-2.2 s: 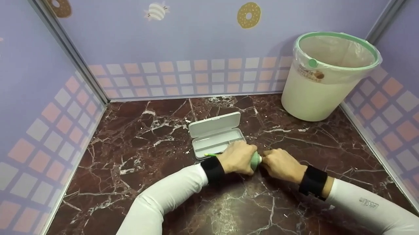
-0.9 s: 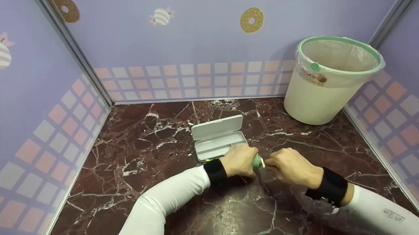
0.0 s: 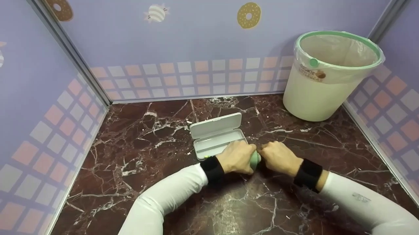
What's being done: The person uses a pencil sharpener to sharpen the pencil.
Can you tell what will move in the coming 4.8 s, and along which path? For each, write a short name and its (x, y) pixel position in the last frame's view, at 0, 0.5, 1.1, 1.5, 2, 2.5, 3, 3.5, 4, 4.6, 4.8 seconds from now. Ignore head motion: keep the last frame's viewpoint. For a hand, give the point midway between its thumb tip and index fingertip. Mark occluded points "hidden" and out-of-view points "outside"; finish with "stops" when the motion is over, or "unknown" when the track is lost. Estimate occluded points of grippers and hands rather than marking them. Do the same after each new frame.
right hand: (266, 153) (264, 159) (263, 168) (268, 169) (270, 165) (268, 152) (265, 159) (265, 168) (267, 170) (266, 160) (265, 150)

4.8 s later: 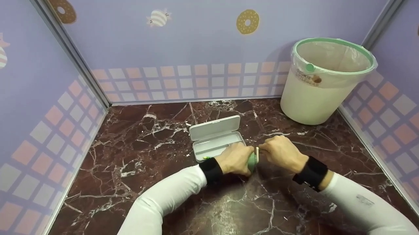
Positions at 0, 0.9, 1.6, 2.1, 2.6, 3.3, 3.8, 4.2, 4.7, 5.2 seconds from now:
right hand: (262, 152) (258, 166) (262, 168) (260, 152) (260, 162) (261, 172) (265, 166) (263, 155) (262, 162) (261, 169)

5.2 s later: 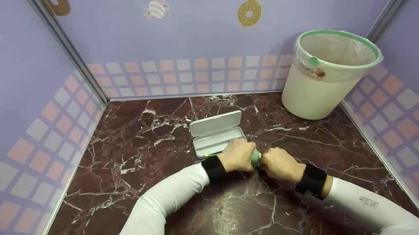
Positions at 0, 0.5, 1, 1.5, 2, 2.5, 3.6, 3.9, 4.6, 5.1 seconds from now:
right hand: (263, 165) (268, 165) (267, 147) (263, 159) (263, 166) (267, 163) (263, 163) (264, 167) (266, 146) (262, 158)

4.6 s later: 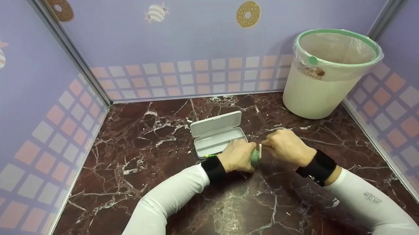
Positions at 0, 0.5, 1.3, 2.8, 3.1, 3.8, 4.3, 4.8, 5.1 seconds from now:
green hand-crank pencil sharpener: (254, 158) (254, 158) (249, 157) (242, 156) stops
bright green pencil: (213, 155) (214, 156) hidden (230, 156) (231, 156) (230, 156) (228, 156) (226, 157) (216, 157)
left hand: (249, 159) (248, 159) (249, 150) (226, 157) (226, 157) (223, 157) (222, 158) (218, 158) (208, 159)
right hand: (266, 146) (263, 158) (257, 158) (235, 157) stops

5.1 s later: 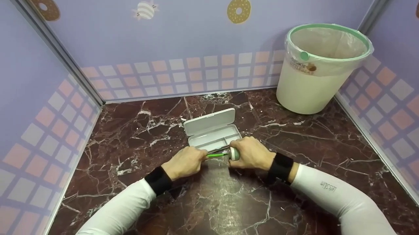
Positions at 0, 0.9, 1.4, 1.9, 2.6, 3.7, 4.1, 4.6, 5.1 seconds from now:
bright green pencil: (210, 155) (202, 138) (204, 132) (208, 126) (219, 129) (220, 134) stops
left hand: (202, 157) (196, 144) (199, 140) (204, 132) (215, 131) stops

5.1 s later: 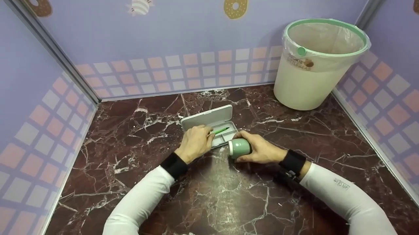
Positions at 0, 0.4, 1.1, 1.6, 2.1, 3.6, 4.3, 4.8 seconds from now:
green hand-crank pencil sharpener: (240, 148) (246, 129) (246, 118) (236, 121) (227, 121) (231, 132) stops
bright green pencil: (215, 133) (206, 137) stops
left hand: (210, 131) (217, 125) (232, 127) (226, 125) (226, 118) (236, 133) stops
right hand: (233, 147) (238, 128) (238, 117) (231, 118) (233, 120) (232, 136) (234, 139) (237, 140)

